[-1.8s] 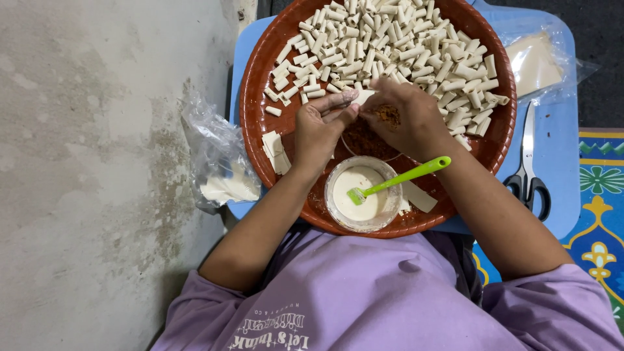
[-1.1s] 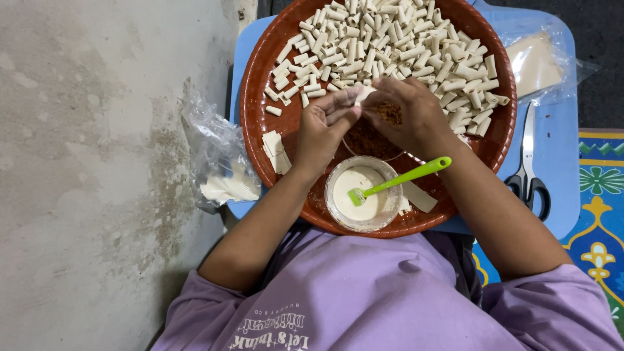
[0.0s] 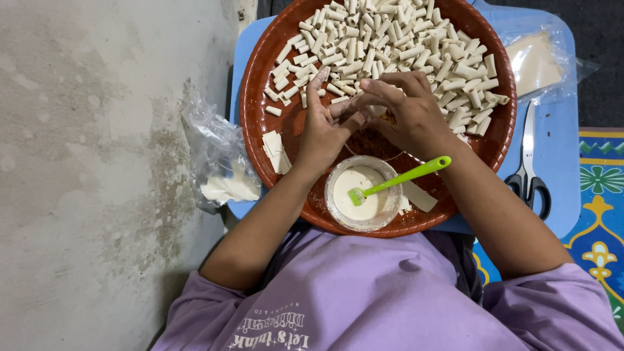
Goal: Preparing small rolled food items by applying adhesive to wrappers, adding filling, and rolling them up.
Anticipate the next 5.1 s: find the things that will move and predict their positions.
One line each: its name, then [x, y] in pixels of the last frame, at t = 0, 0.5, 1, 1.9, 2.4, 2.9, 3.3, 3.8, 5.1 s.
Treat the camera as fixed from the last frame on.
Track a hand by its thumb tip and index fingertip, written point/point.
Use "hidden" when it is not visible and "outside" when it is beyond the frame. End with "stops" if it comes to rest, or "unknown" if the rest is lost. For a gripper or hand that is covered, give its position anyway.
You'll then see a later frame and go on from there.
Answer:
small cream pastry wrapper: [370, 109] [357, 102] hidden hidden [332, 137] [338, 140] [345, 147] [354, 165] [353, 170]
green pastry brush: [400, 178] [400, 178] [400, 178] [400, 178] [407, 190] [423, 197] [446, 181] [437, 172] [451, 174]
left hand: [365, 112]/[322, 72] [349, 104]/[320, 64] [188, 302]/[155, 246] unknown
right hand: [365, 119]/[364, 79] [456, 103]/[429, 94] [449, 145]/[427, 117] [406, 183]/[408, 138] [415, 205]/[407, 199] [429, 203]/[433, 194] [480, 181]/[477, 181] [501, 158]/[484, 169] [515, 160]/[507, 166]

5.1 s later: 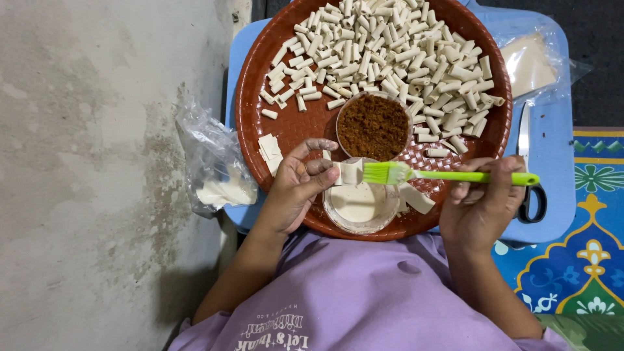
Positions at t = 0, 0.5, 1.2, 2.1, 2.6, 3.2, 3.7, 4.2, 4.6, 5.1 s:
small cream pastry wrapper: [348, 173] [344, 168] [342, 161] [369, 114] [374, 82] [366, 82] [367, 80] [364, 79] stops
green pastry brush: [447, 175] [438, 180] [420, 186] [393, 184] stops
left hand: [335, 176]/[332, 146] [336, 173]/[327, 141] [336, 166]/[328, 143] [364, 130]/[347, 100] [369, 101]/[350, 66] [362, 100]/[343, 64] [365, 104]/[341, 60] [359, 99]/[334, 61] [363, 103]/[338, 64] [362, 100]/[339, 64]
right hand: [510, 162]/[502, 167] [497, 168]/[490, 174] [455, 160]/[454, 167] [382, 131]/[419, 69] [386, 96]/[412, 26] [375, 105]/[402, 33] [378, 97]/[406, 24] [375, 91]/[401, 31] [374, 93]/[400, 33] [377, 96]/[400, 35]

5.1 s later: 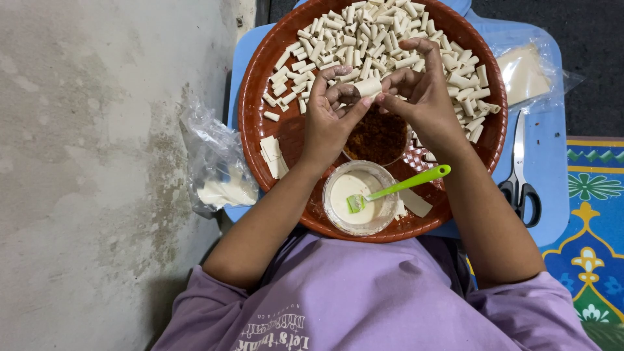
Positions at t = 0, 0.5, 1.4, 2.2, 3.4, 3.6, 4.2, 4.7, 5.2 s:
small cream pastry wrapper: [368, 87] [368, 87] [370, 85] [367, 90] [386, 139] [374, 157] [364, 171] stops
left hand: [367, 105]/[345, 69] [363, 103]/[346, 69] [367, 104]/[344, 70] [360, 102]/[337, 67] [376, 155]/[351, 102] [365, 169]/[347, 125] [358, 172]/[327, 127] [360, 169]/[327, 129] [360, 166]/[330, 128]
right hand: [382, 102]/[406, 43] [379, 106]/[404, 38] [377, 101]/[405, 34] [374, 108]/[399, 40] [394, 146]/[436, 78] [382, 174]/[419, 130] [371, 186]/[366, 155] stops

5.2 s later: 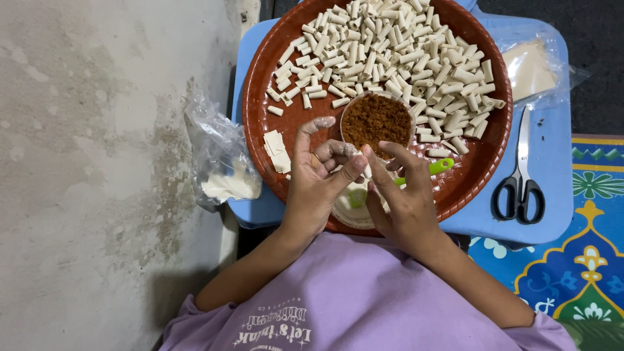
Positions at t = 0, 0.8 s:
small cream pastry wrapper: [366, 168] [356, 101]
left hand: [362, 159]/[332, 121] [342, 97]/[325, 75]
right hand: [375, 181]/[364, 147] [476, 168]/[509, 165]

